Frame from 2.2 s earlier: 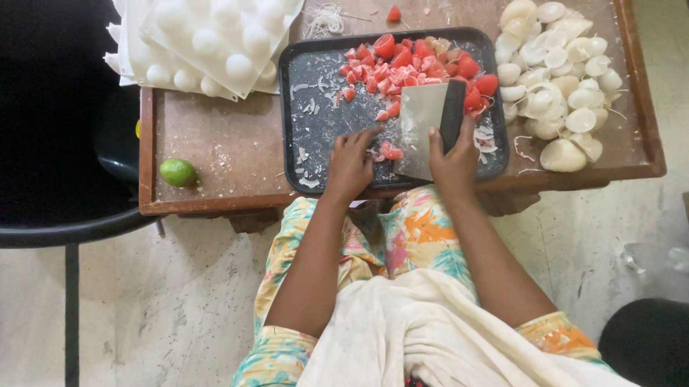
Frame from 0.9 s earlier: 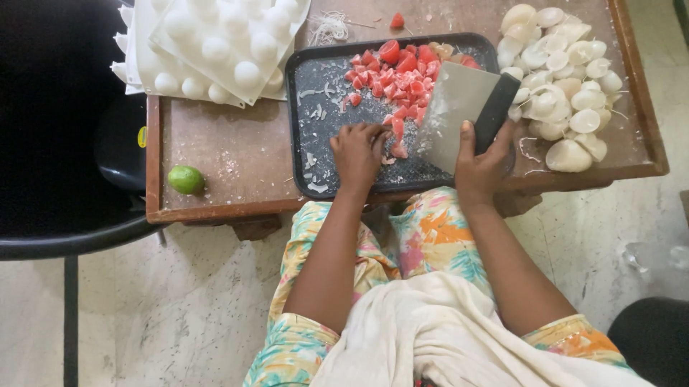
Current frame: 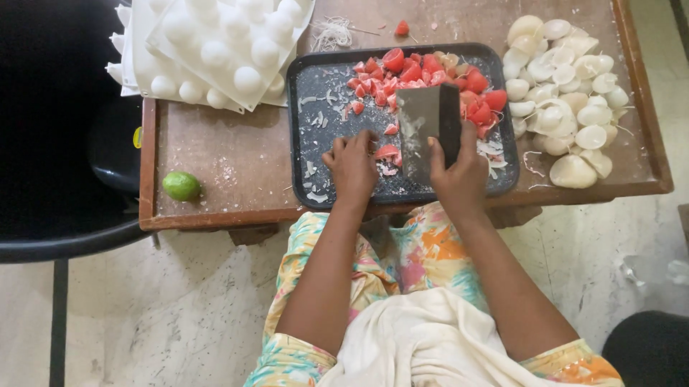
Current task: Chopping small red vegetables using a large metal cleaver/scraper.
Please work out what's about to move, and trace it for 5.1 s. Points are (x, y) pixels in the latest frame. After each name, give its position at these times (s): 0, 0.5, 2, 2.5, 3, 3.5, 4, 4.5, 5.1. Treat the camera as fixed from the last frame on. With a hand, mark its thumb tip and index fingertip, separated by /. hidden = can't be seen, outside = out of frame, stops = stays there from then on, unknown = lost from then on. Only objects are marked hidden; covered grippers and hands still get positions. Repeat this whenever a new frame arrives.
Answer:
metal scraper with black handle: (428, 127) (403, 121) (416, 102) (409, 128) (406, 135) (394, 134) (436, 94) (388, 193) (373, 121)
small red vegetable piece: (386, 153) (377, 149) (345, 120) (345, 120) (345, 120) (345, 120) (345, 120) (345, 120) hidden
left hand: (371, 153)/(375, 139) (369, 153)/(368, 147) (360, 144)/(361, 142) (350, 135)/(347, 130) (347, 135)/(343, 123) (348, 139)/(343, 124) (349, 133)/(347, 131) (330, 122)/(317, 109) (325, 121)/(307, 111)
right hand: (432, 140)/(454, 123) (407, 134)/(428, 112) (420, 103)/(444, 83) (423, 146)/(437, 121) (420, 150)/(436, 126) (410, 149)/(419, 125) (439, 106)/(461, 86) (425, 208)/(401, 195) (402, 134)/(387, 120)

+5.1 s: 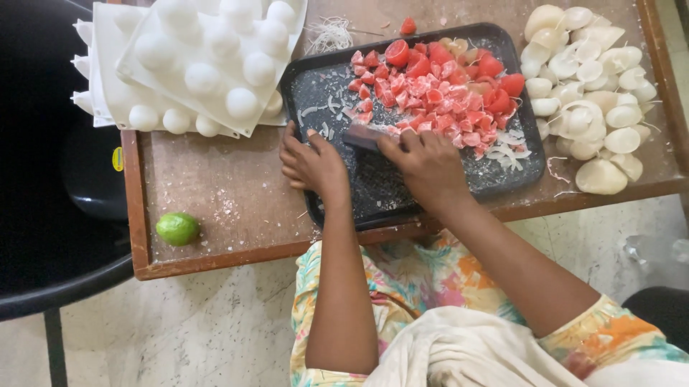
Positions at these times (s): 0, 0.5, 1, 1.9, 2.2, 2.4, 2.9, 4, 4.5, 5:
metal scraper with black handle: (368, 140) (434, 136) (405, 175) (409, 188) (412, 189) (410, 189) (421, 167) (463, 142) stops
red vegetable chunks: hidden hidden hidden hidden (405, 61) (400, 59) hidden (365, 158) (372, 178) (383, 172)
left hand: (312, 136)/(291, 125) (320, 132)/(291, 119) (321, 122)/(300, 113) (376, 94)/(374, 93) (401, 69)/(405, 51) (399, 65)/(402, 52) (363, 114)/(360, 107) (360, 166)/(354, 159) (371, 189)/(359, 172) (387, 176)/(379, 161)
right hand: (402, 152)/(383, 139) (440, 142)/(458, 124) (413, 171)/(420, 159) (421, 178)/(417, 171) (422, 179)/(419, 170) (419, 180)/(417, 171) (435, 162)/(432, 157) (475, 143)/(478, 138) (478, 147)/(487, 133) (484, 145)/(491, 133)

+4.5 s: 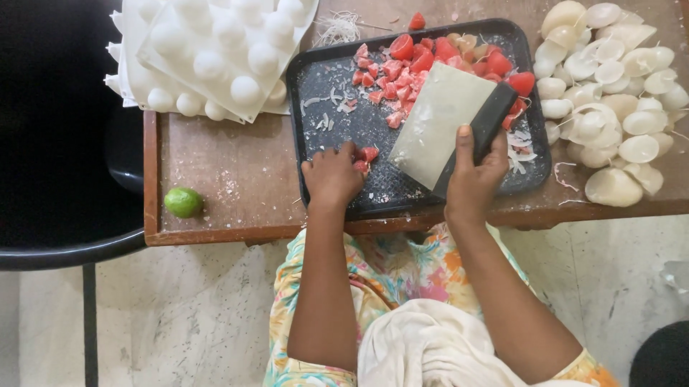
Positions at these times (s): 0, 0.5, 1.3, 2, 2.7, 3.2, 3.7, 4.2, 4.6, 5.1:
metal scraper with black handle: (452, 129) (453, 126) (409, 133) (371, 129) (392, 120) (388, 118) (391, 117) (380, 116) (377, 118) (373, 115)
red vegetable chunks: (366, 158) (375, 152) stops
left hand: (363, 169)/(354, 152) (380, 158)/(372, 141) (372, 166)/(360, 133) (377, 156)/(363, 140) (374, 155)/(366, 145) (376, 157)/(366, 144) (375, 155)/(365, 141) (375, 157)/(363, 146) (375, 153)/(367, 147) (370, 151)/(366, 144)
right hand: (464, 127)/(476, 114) (469, 126)/(481, 114) (414, 138)/(427, 124) (379, 139)/(396, 127) (394, 124)/(413, 113) (392, 124)/(412, 114) (398, 128)/(420, 95) (390, 130)/(403, 95) (387, 130)/(401, 103) (386, 129)/(396, 99)

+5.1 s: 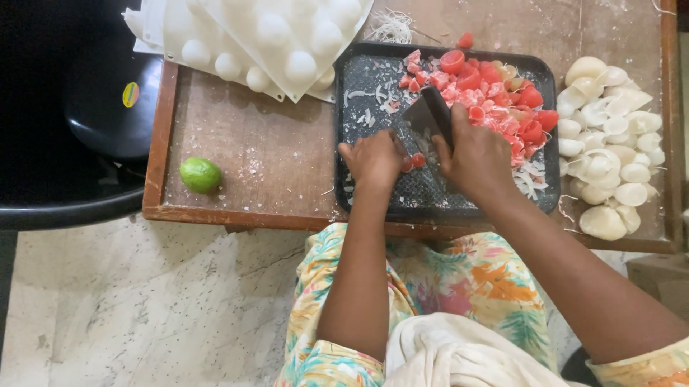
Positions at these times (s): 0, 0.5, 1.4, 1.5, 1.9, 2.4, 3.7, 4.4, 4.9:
metal scraper with black handle: (428, 125) (437, 121) (443, 123) (451, 126) (481, 142) (428, 130) (412, 108) (411, 109) (425, 129)
left hand: (403, 159)/(399, 151) (431, 99)/(415, 75) (438, 95)/(431, 77) (425, 91)/(419, 74) (392, 147)/(382, 141) (384, 157)/(379, 152) (421, 82)/(418, 68) (417, 88)/(397, 62) (419, 87)/(412, 76)
right hand: (438, 140)/(457, 114) (438, 143)/(457, 117) (438, 137)/(457, 106) (446, 129)/(469, 99) (481, 139)/(504, 124) (431, 137)/(459, 118) (415, 135)/(429, 101) (416, 138)/(429, 110) (418, 136)/(434, 111)

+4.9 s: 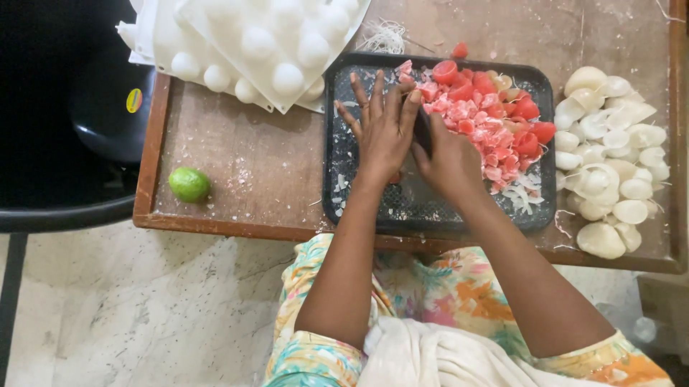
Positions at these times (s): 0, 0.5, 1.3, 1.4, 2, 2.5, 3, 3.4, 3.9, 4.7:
metal scraper with black handle: (421, 140) (473, 162) (406, 158) (405, 157) (401, 159) (411, 162) (408, 159) (413, 161) (416, 161) (416, 155)
left hand: (414, 98)/(409, 87) (339, 79)/(363, 72) (305, 83)/(357, 62) (306, 85)/(358, 64) (320, 81)/(369, 58) (432, 120)/(435, 101) (412, 112)/(428, 101) (426, 107)/(439, 90) (436, 111)/(443, 90) (408, 110)/(408, 91)
right hand: (414, 147)/(430, 122) (473, 159)/(495, 148) (422, 165)/(424, 149) (422, 164)/(421, 146) (419, 163)/(420, 148) (417, 167)/(422, 155) (412, 167)/(415, 150) (413, 170)/(420, 153) (418, 172)/(424, 156) (412, 167)/(423, 154)

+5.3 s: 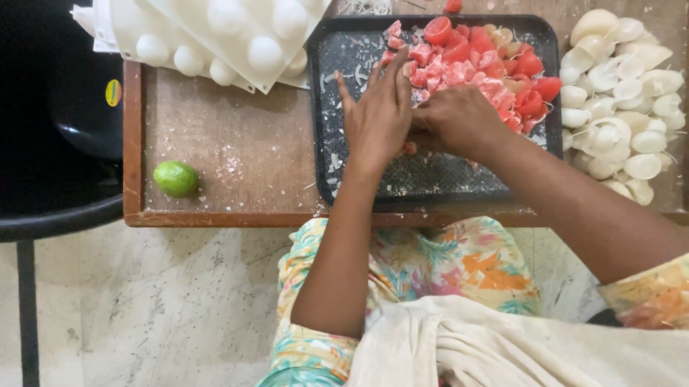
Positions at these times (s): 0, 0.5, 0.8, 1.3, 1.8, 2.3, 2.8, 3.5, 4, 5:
metal scraper with black handle: (416, 131) (454, 90) (425, 126) (420, 128) (412, 152) (398, 144) (397, 149) (403, 154) (468, 89) (517, 119)
red vegetable chunks: (408, 148) (408, 148) (408, 148) (408, 148) (408, 148) (408, 148) (408, 148) (419, 130) (426, 117) hidden
left hand: (403, 78)/(401, 52) (254, 49)/(287, 19) (264, 63)/(291, 40) (269, 61)/(294, 40) (309, 35)/(348, 11) (392, 53)/(419, 24) (415, 94)/(419, 78) (384, 98)/(414, 68) (284, 49)/(289, 28) (285, 49)/(299, 31)
right hand: (410, 143)/(414, 126) (452, 102)/(476, 77) (431, 142)/(451, 113) (424, 145)/(446, 125) (427, 157)/(424, 138) (408, 151)/(414, 135) (400, 156)/(409, 140) (416, 156)/(412, 144) (460, 103)/(484, 79) (511, 118)/(541, 105)

